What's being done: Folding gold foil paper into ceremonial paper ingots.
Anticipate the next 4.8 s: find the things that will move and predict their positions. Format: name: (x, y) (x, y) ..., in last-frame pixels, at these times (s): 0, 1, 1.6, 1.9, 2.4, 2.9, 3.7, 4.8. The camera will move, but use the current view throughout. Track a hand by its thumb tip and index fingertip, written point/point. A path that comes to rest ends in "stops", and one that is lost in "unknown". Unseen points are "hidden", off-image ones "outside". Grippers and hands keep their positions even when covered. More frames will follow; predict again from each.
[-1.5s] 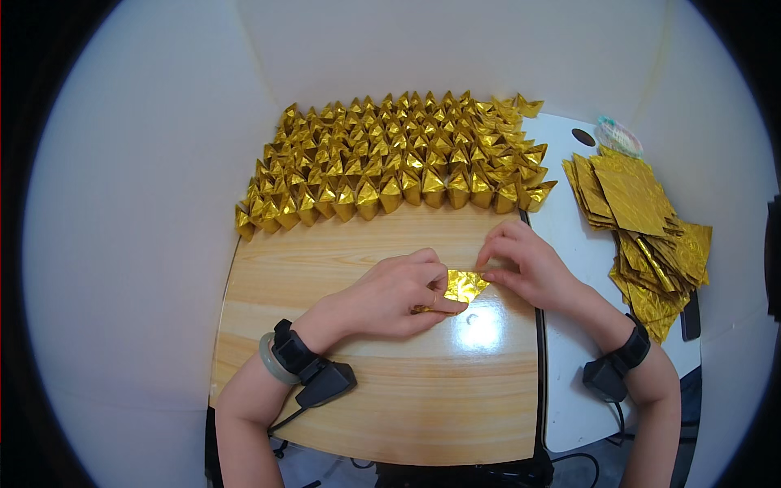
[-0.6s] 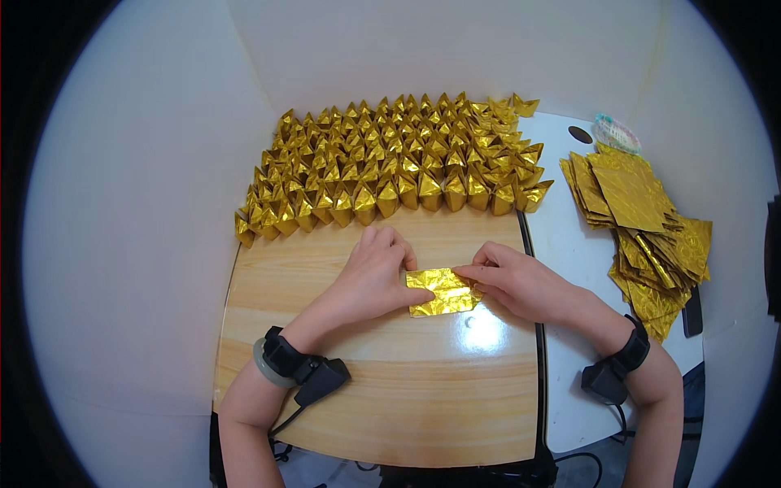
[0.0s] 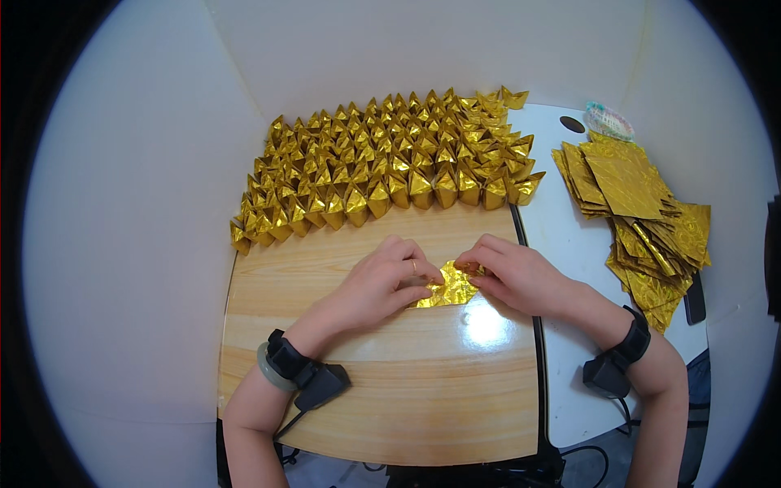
left hand: (426, 300)/(436, 284) (429, 299)/(432, 293) (426, 313)/(446, 282) (429, 315)/(441, 279) (446, 318)/(440, 292) (442, 295)/(437, 289) (441, 285)/(436, 273) (449, 278)/(444, 276)
right hand: (474, 286)/(463, 266) (504, 272)/(491, 270) (485, 288)/(490, 265) (485, 304)/(483, 282) (483, 309)/(481, 286) (477, 284)/(479, 276) (470, 293)/(479, 261) (466, 276)/(463, 271)

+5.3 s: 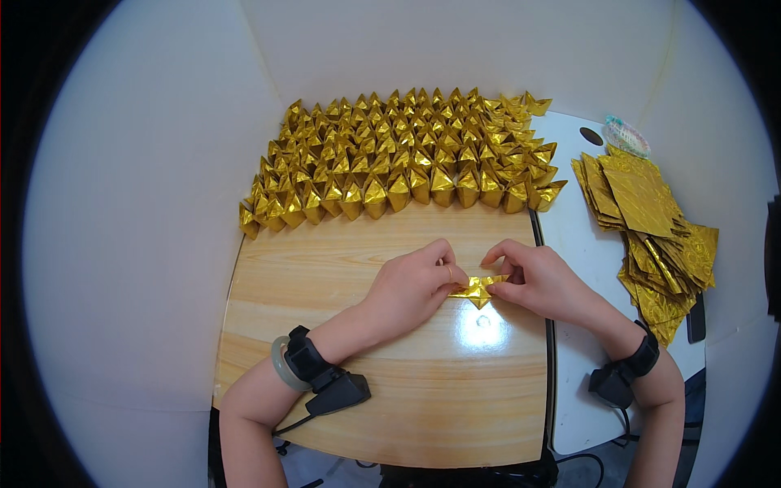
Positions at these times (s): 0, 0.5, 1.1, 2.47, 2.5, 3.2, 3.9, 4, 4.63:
gold foil paper ingot: (478, 290) (472, 298) (464, 295) (452, 286) (453, 285) (458, 287) (470, 276) stops
left hand: (452, 288)/(462, 283) (451, 300)/(469, 298) (453, 285)/(451, 275) (441, 276)/(443, 272) (441, 275)/(443, 272) (451, 277)/(452, 270) (457, 266)/(456, 248) (457, 261)/(459, 248) (442, 277)/(452, 270)
right hand: (493, 289)/(493, 265) (489, 289)/(479, 284) (477, 310)/(474, 284) (481, 302)/(474, 285) (481, 300)/(474, 284) (473, 297)/(474, 268) (470, 281)/(469, 268) (471, 280)/(470, 271) (490, 295)/(477, 289)

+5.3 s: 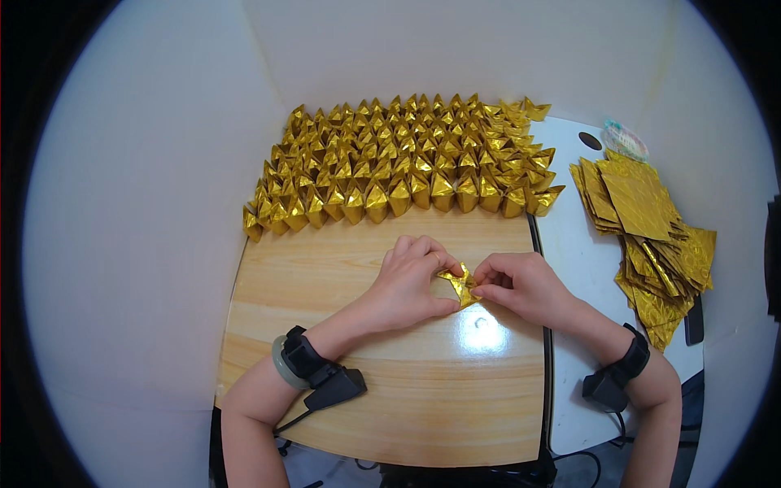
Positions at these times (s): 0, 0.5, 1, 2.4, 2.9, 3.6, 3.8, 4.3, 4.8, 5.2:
left hand: (451, 306)/(455, 273) (453, 291)/(453, 271) (459, 278)/(458, 274) (452, 291)/(453, 274) (447, 282)/(453, 272) (461, 285)/(459, 268) (464, 295)/(463, 282) (458, 279)/(458, 272) (458, 269)/(457, 256) (459, 270)/(460, 260)
right hand: (478, 292)/(478, 283) (476, 290)/(485, 267) (476, 278)/(483, 275) (482, 294)/(481, 270) (482, 298)/(478, 286) (473, 296)/(478, 284) (472, 283)/(477, 290) (476, 283)/(483, 274) (488, 259)/(467, 259) (482, 279)/(465, 271)

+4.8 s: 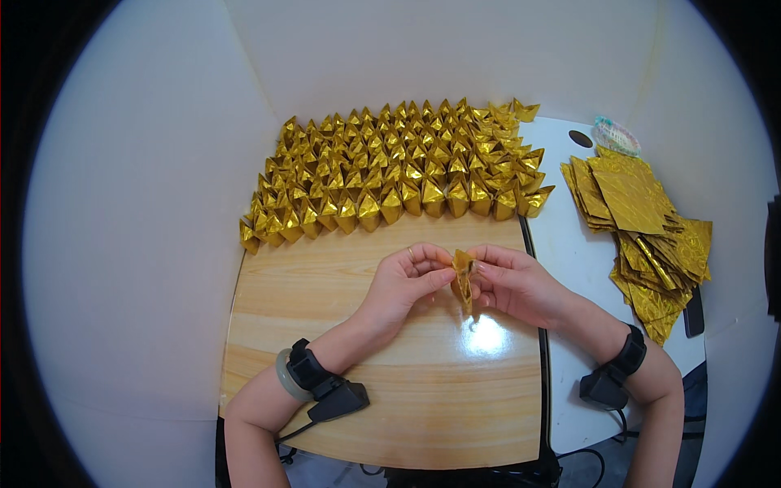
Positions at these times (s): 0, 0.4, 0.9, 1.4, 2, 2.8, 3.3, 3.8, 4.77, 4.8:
left hand: (450, 273)/(449, 261) (451, 275)/(452, 265) (454, 275)/(462, 256) (462, 281)/(469, 251) (458, 275)/(466, 247) (452, 270)/(449, 258) (462, 308)/(471, 277) (459, 303)/(458, 290) stops
right hand: (480, 262)/(459, 263) (474, 282)/(457, 275) (482, 268)/(470, 274) (481, 262)/(466, 269) (488, 271)/(455, 258) (469, 279)/(463, 248) (509, 276)/(497, 251) (502, 291)/(479, 273) (501, 289)/(476, 278) (500, 290)/(475, 279)

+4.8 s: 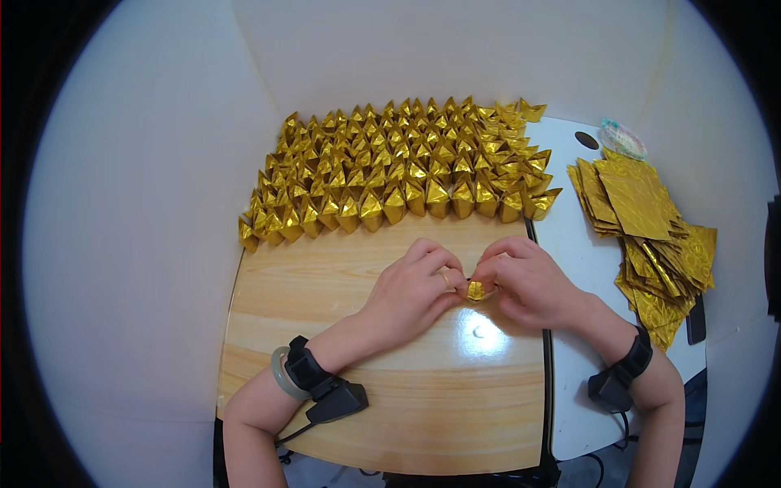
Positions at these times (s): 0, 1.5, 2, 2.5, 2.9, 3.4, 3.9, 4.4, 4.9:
gold foil paper ingot: (478, 289) (558, 126) (533, 114) (538, 115) (536, 115) (549, 48) (249, 276) (244, 273) (239, 253)
left hand: (456, 303)/(462, 290) (457, 293)/(464, 260) (461, 309)/(469, 295) (463, 315)/(468, 306) (463, 314)/(467, 307) (476, 307)/(479, 302) (472, 305)/(473, 302) (473, 313)/(477, 293) (479, 311)/(486, 288)
right hand: (505, 291)/(480, 279) (573, 130)/(575, 128) (550, 120)/(548, 117) (561, 117)/(554, 109) (553, 122)/(545, 112) (568, 60)/(564, 55) (264, 279)/(274, 270) (247, 291)/(252, 264) (286, 291)/(283, 282)

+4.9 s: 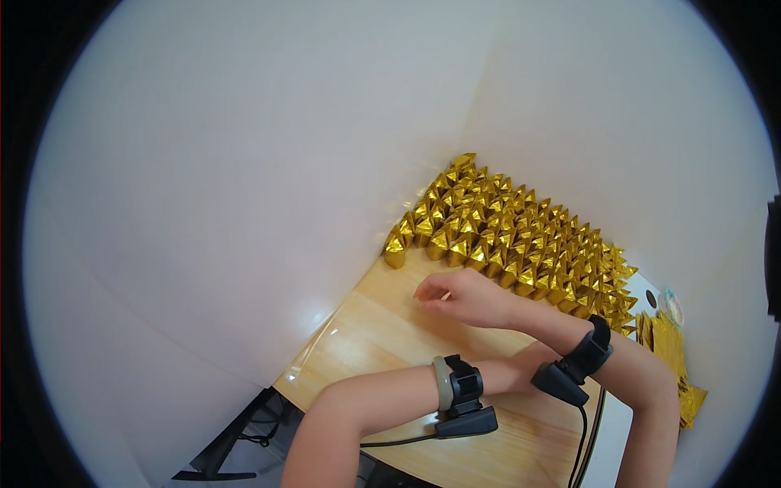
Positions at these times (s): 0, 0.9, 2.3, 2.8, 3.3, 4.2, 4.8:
gold foil sheet with tan back: (668, 342) (668, 342) (668, 342) (671, 349) (725, 333) (561, 373) (568, 350)
left hand: (559, 389)/(569, 374) (547, 387)/(549, 381) (685, 365)/(661, 397) unknown
right hand: (430, 306)/(423, 295) (621, 282)/(611, 275) (660, 337)/(663, 327) (652, 382)/(658, 369) (722, 350)/(714, 344) (570, 378)/(570, 349) (559, 386)/(568, 352)

